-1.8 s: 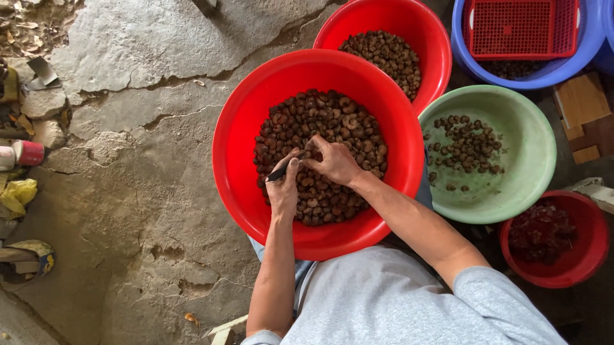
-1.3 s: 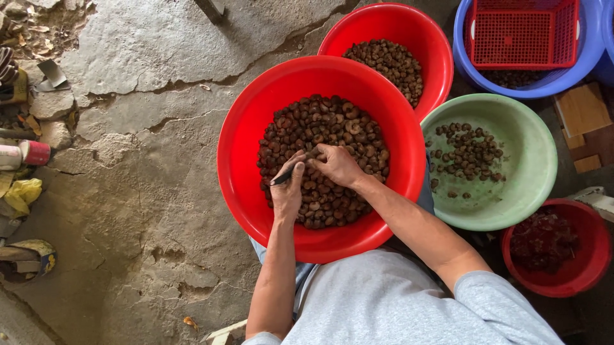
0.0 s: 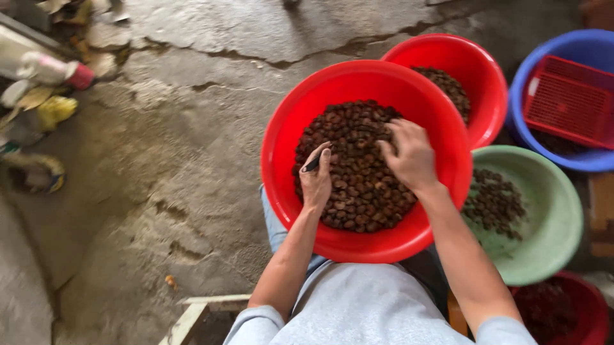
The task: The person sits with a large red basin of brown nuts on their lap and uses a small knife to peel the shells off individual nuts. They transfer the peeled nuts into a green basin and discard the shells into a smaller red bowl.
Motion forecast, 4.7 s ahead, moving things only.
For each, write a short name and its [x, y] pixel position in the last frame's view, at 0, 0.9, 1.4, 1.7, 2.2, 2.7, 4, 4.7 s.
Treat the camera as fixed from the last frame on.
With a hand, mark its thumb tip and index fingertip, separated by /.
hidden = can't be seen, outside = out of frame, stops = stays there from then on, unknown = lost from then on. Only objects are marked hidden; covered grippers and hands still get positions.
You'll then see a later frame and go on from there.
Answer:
small black-handled knife: [313, 165] [316, 160] stops
left hand: [327, 152]/[329, 145] [331, 150]/[335, 143] [338, 150]/[342, 142] [340, 149]/[345, 142] [334, 146]/[340, 138] [335, 147]/[344, 138] [337, 147]/[337, 138] [336, 148]/[342, 140]
right hand: [380, 142]/[388, 126] [350, 155]/[352, 148] [349, 152]/[348, 144] [349, 152]/[351, 144] [348, 150]/[348, 138] [353, 147]/[345, 142] [390, 152]/[398, 144] [348, 146]/[341, 138]

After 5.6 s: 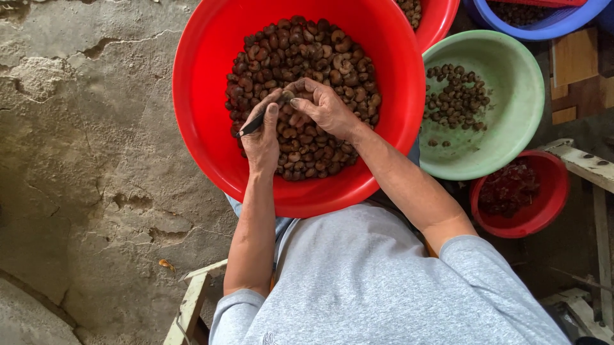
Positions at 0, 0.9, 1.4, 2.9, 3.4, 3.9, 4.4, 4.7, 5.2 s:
brown nut: [287, 96] [375, 61] hidden hidden hidden hidden hidden hidden hidden
brown nut: hidden hidden hidden [292, 104] [292, 103] [292, 104] [395, 68] hidden hidden
left hand: [271, 107]/[277, 93] [268, 106]/[270, 97] [271, 104]/[272, 94] [276, 110]/[285, 99] [269, 111]/[276, 98] [278, 109]/[284, 98] [265, 109]/[269, 100] [267, 108]/[270, 97] [263, 108]/[266, 100]
right hand: [293, 98]/[286, 92] [376, 64]/[377, 55] [374, 84]/[374, 75] [294, 110]/[292, 97] [294, 111]/[295, 98] [293, 108]/[292, 101] [390, 69]/[399, 61] [458, 74]/[469, 63] [301, 129]/[299, 117]

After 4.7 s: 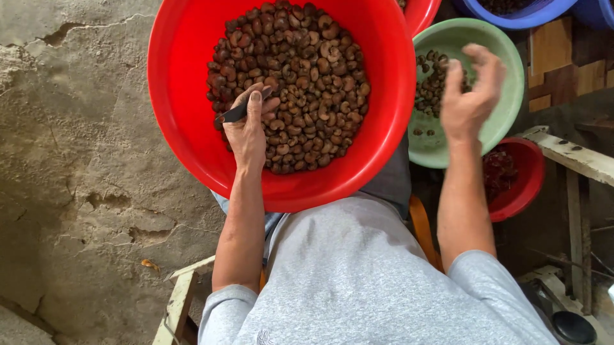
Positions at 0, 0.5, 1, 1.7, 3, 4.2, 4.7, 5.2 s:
small black-handled knife: [237, 112] [235, 114] [252, 115] [254, 116] [247, 115] [247, 120] stops
brown nut: hidden hidden [283, 91] [287, 98] [443, 47] hidden hidden hidden
left hand: [256, 96]/[258, 85] [251, 96]/[253, 88] [271, 99]/[275, 89] [275, 101]/[280, 91] [266, 100]/[270, 90] [263, 103]/[270, 92] [271, 107]/[278, 95] [267, 107]/[276, 96]
right hand: [454, 61]/[465, 50] [291, 119]/[288, 106] [289, 97]/[285, 85] [290, 101]/[284, 85] [440, 55]/[450, 36] [284, 96]/[295, 87] [291, 102]/[289, 91] [288, 108]/[288, 93]

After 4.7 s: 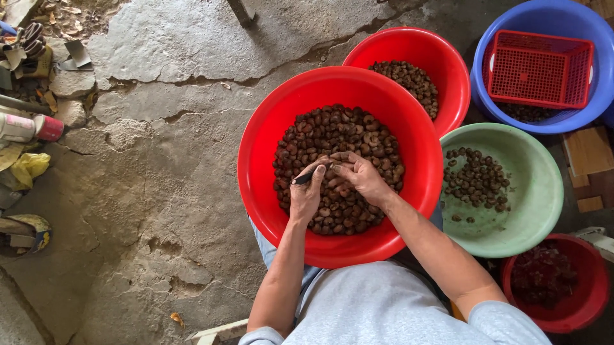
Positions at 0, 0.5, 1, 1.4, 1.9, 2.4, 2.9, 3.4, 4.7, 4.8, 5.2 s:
small black-handled knife: [305, 177] [303, 176] [301, 176] [301, 174] [304, 175] [301, 175] [299, 176] [303, 172] [287, 166] [289, 166] [301, 168]
left hand: [321, 167]/[327, 159] [318, 167]/[326, 160] [318, 166]/[325, 158] [319, 164]/[325, 156] [322, 165]/[328, 159] [317, 163]/[325, 156] [316, 166]/[324, 159] [319, 165]/[324, 163] [300, 153]/[301, 147] [301, 154]/[303, 148] [318, 156]/[321, 146]
right hand: [336, 167]/[334, 160] [333, 171]/[333, 160] [333, 172]/[334, 160] [332, 171]/[336, 161] [335, 166]/[336, 160] [336, 167]/[333, 157] [333, 171]/[332, 158] [337, 171]/[337, 157] [328, 158]/[323, 151] [330, 161]/[326, 156] [329, 151]/[321, 144]

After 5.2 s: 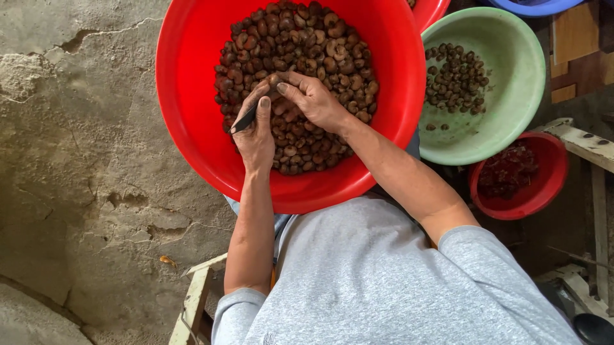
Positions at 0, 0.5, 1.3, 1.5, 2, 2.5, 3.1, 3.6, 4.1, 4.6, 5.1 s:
small black-handled knife: [247, 118] [246, 122] [246, 126] [246, 124] [247, 125] [237, 128] [232, 119] [242, 117] [251, 118] [252, 123] [254, 123]
brown nut: [275, 81] [270, 88] [279, 95] [278, 95] [282, 95] [350, 60] hidden hidden hidden hidden hidden
left hand: [265, 98]/[267, 83] [264, 103]/[263, 90] [265, 104]/[268, 92] [261, 107]/[264, 92] [264, 107]/[266, 94] [256, 107]/[259, 99] [249, 99]/[251, 88] [258, 98]/[264, 90] [273, 102]/[275, 91] stops
right hand: [282, 86]/[271, 76] [280, 97]/[274, 90] [282, 101]/[279, 86] [282, 102]/[280, 89] [286, 102]/[284, 94] [340, 70]/[347, 55] [319, 76]/[312, 66] [286, 99]/[284, 90] [289, 88]/[284, 79] [287, 105]/[278, 88] [291, 100]/[279, 90]

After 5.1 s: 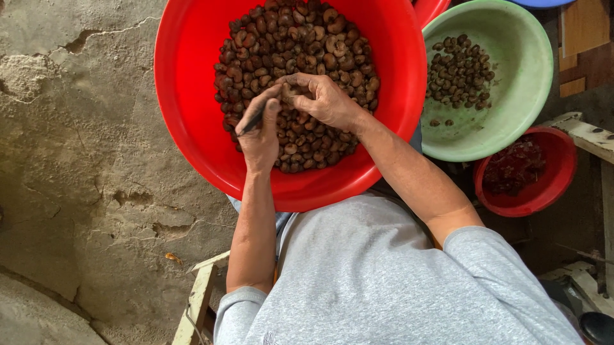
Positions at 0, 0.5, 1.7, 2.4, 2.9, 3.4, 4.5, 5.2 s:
small black-handled knife: [253, 120] [248, 118] [234, 116] [239, 117] [242, 116] [247, 118] [244, 123] [249, 125]
brown nut: hidden hidden hidden [289, 85] [276, 86] [275, 88] [280, 90] [319, 80]
left hand: [272, 101]/[276, 87] [269, 99]/[271, 85] [249, 96]/[252, 85] [254, 96]/[257, 83] [256, 96]/[258, 81] [266, 101]/[268, 87] [267, 104]/[269, 91] [272, 106]/[275, 96]
right hand: [291, 95]/[279, 85] [288, 100]/[278, 83] [317, 85]/[309, 70] [293, 85]/[288, 85] [282, 88]/[277, 84] [281, 92]/[274, 80] [280, 101]/[282, 80] [319, 91]/[324, 73]

